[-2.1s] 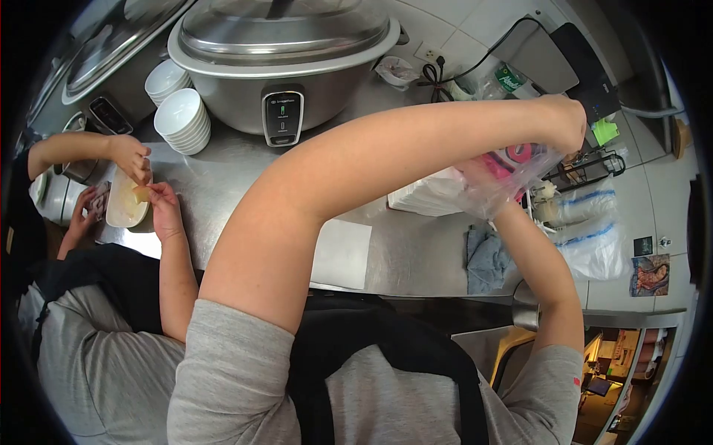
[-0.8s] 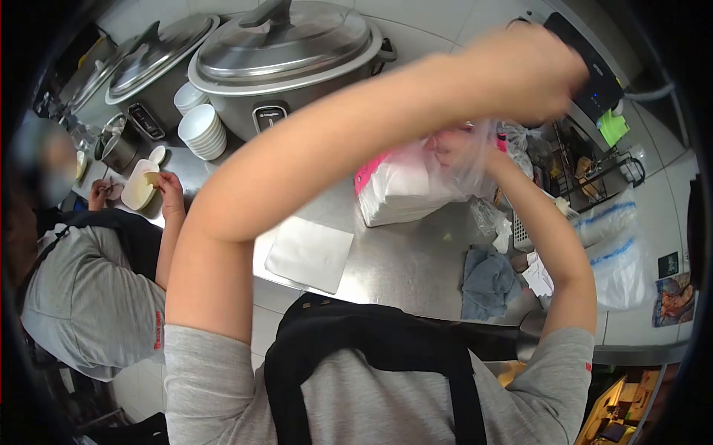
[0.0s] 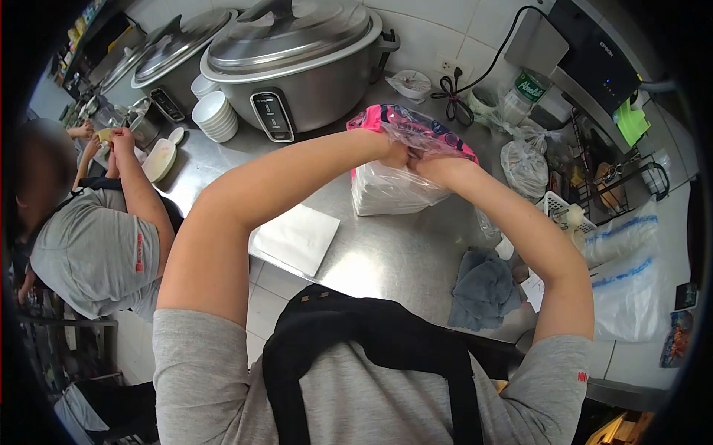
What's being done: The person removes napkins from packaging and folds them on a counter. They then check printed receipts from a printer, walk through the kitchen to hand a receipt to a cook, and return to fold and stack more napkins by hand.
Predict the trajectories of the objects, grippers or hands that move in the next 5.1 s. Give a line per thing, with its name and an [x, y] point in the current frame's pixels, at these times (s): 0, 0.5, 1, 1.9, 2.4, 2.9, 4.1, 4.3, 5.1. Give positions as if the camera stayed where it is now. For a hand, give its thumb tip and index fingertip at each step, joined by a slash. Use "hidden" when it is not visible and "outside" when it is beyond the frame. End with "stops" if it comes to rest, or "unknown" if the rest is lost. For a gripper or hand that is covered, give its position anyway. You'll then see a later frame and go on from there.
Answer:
pink and clear plastic pack of napkins: [407, 165] [410, 165] [402, 169] [388, 161] [385, 164] [370, 166] [391, 155] [396, 152] [398, 95]
left hand: [405, 158]/[414, 154] [417, 162]/[422, 152] [405, 187]/[403, 164] [401, 180]/[393, 150] [382, 184]/[385, 160] [352, 104]/[362, 73] [403, 116]/[404, 111] [399, 67]/[410, 59] [352, 134]/[351, 142]
right hand: [416, 169]/[410, 159] [420, 180]/[422, 163] [414, 191]/[409, 172] [353, 185]/[346, 160] [353, 184]/[345, 160] [363, 163]/[357, 150] [374, 164]/[356, 144] [359, 157]/[356, 155] [411, 96]/[405, 79]

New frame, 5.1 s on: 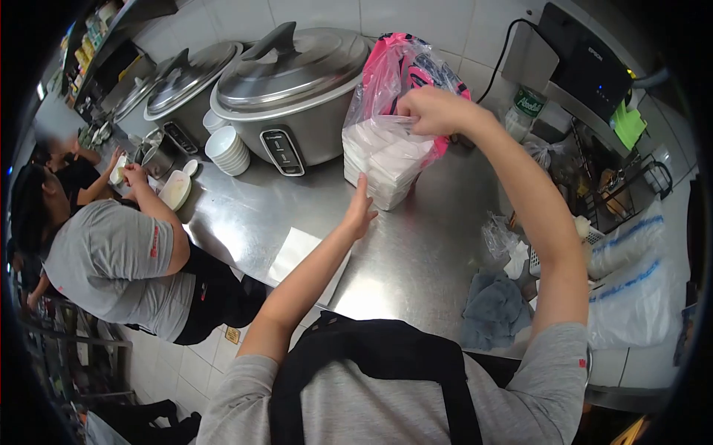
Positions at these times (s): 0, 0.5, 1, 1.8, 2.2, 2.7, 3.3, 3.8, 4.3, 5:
pink and clear plastic pack of napkins: [399, 128] [402, 122] [404, 116] [404, 147] [399, 159] [387, 150] [392, 145] [391, 145] [394, 155] [400, 166]
left hand: [358, 168]/[358, 174] [366, 166]/[371, 169] [406, 163]/[378, 151] [399, 141]/[407, 134] [405, 173]/[413, 164] [413, 179]/[421, 169] [395, 175]/[406, 165] [394, 178]/[405, 168] [394, 186]/[407, 177] [418, 214]/[431, 203]
right hand: [410, 130]/[403, 113] [438, 123]/[424, 124] [461, 118]/[444, 118] [432, 130]/[413, 104] [416, 113]/[413, 109] [436, 132]/[452, 121] [391, 165]/[401, 164] [389, 155]/[395, 161] [404, 140]/[409, 146] [432, 159]/[434, 164]

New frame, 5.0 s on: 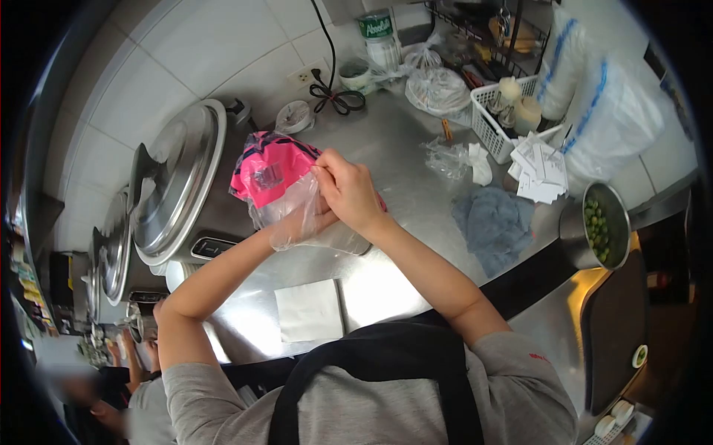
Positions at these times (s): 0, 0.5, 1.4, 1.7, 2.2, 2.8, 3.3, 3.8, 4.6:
pink and clear plastic pack of napkins: [299, 191] [311, 193] [345, 193] [340, 190] [321, 219] [326, 223] [342, 208] [329, 207] [320, 233]
left hand: [349, 214]/[355, 192] [343, 208]/[353, 195] [248, 193]/[262, 177] [274, 225]/[291, 205] [301, 226]/[300, 222] [272, 198]/[272, 195] [293, 162]/[295, 152] [245, 204]/[239, 193] [286, 223]/[288, 216]
right hand: [316, 164]/[322, 166] [358, 151]/[357, 158] [324, 183]/[332, 178] [322, 194]/[327, 181] [322, 221]/[317, 197] [331, 229]/[312, 205] [326, 226]/[318, 205] [331, 167]/[318, 144] [324, 257]/[306, 222]

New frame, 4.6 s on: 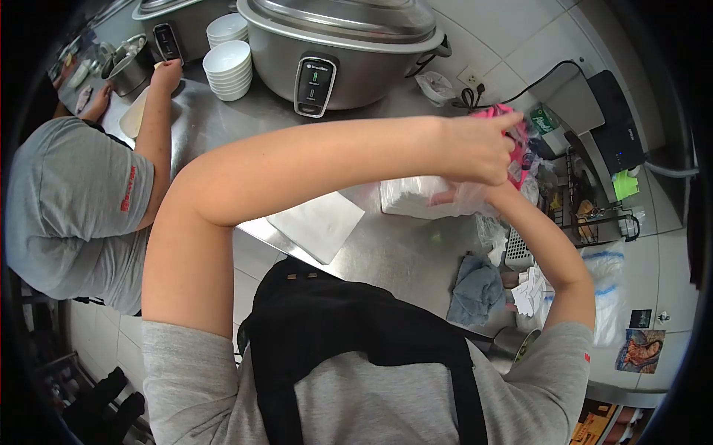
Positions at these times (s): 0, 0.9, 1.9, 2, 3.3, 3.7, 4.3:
pink and clear plastic pack of napkins: [451, 187] [448, 187] [454, 162] [453, 162] [442, 102] stops
thin stack of white napkins: [317, 222] [317, 222] [317, 222] [317, 222] [317, 222] [345, 215] [387, 221]
left hand: [473, 163]/[479, 163] [481, 153]/[479, 156] [474, 113]/[478, 115] [477, 115]/[481, 119] [334, 162]/[337, 140] [312, 204]/[305, 181] [365, 244]/[375, 222]
right hand: [431, 201]/[430, 164] [442, 172]/[431, 163] [444, 161]/[443, 148] [439, 156]/[433, 149] [442, 145]/[470, 146] [359, 233]/[358, 212] [403, 254]/[406, 246]

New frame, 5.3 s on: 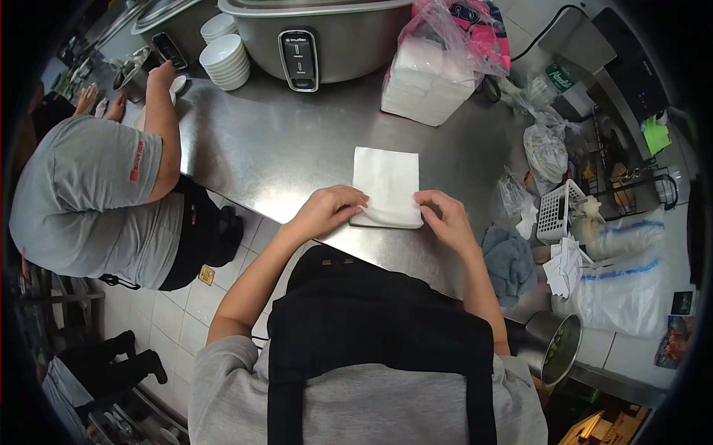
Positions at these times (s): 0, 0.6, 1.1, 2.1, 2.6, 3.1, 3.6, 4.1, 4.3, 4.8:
white paper napkin: [387, 184] [387, 182] [388, 181] [387, 194] [388, 186] [389, 184] [402, 188] [388, 189] stops
left hand: [357, 209]/[363, 202] [352, 201]/[365, 191] [354, 201]/[372, 184] [363, 204]/[370, 198] [369, 190]/[360, 165] [365, 186]/[358, 156] [401, 189]/[398, 160] [377, 203]/[369, 167] [361, 211]/[342, 171] [369, 230]/[363, 191]
right hand: [425, 206]/[421, 197] [409, 205]/[407, 202] [412, 198]/[411, 196] [415, 211]/[414, 203] [413, 181]/[414, 181] [413, 177]/[421, 183] [420, 177]/[427, 172] [388, 225]/[408, 182] [401, 205]/[425, 170] [420, 214]/[428, 185]

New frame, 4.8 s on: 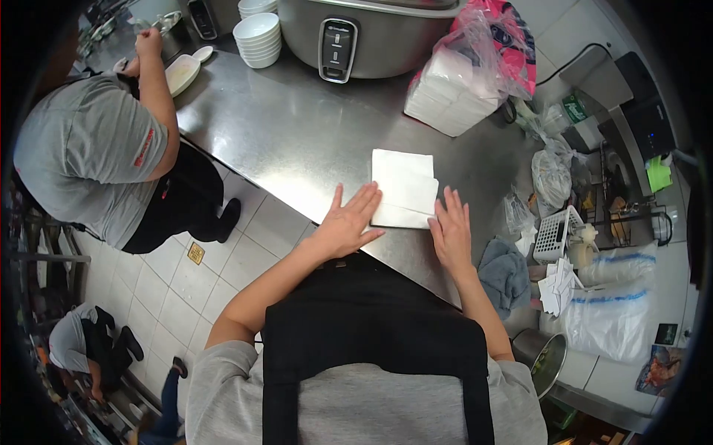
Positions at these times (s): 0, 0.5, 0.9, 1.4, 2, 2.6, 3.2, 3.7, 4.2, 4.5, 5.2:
white paper napkin: [405, 191] [473, 147] [464, 167] stops
white paper napkin: hidden [404, 185] [405, 185] [401, 189] [401, 178] [399, 177] [415, 177] [406, 180] [461, 150] [465, 163] [466, 168]
left hand: [380, 227]/[378, 188] [386, 222]/[388, 213] [380, 209]/[380, 208] [388, 209]/[388, 199] [379, 189]/[367, 155] [378, 181]/[371, 146] [412, 198]/[403, 157] [362, 234]/[372, 198] [392, 232]/[401, 216] [392, 227]/[400, 214] [388, 217]/[389, 211]
right hand: [430, 219]/[442, 191] [490, 173]/[488, 149] [461, 183]/[464, 165] [421, 213]/[418, 207] [415, 171]/[422, 169] [415, 167]/[422, 170] [399, 220]/[407, 189] [418, 220]/[426, 191] [478, 168]/[477, 147] [468, 178]/[468, 163] [460, 187]/[460, 170]

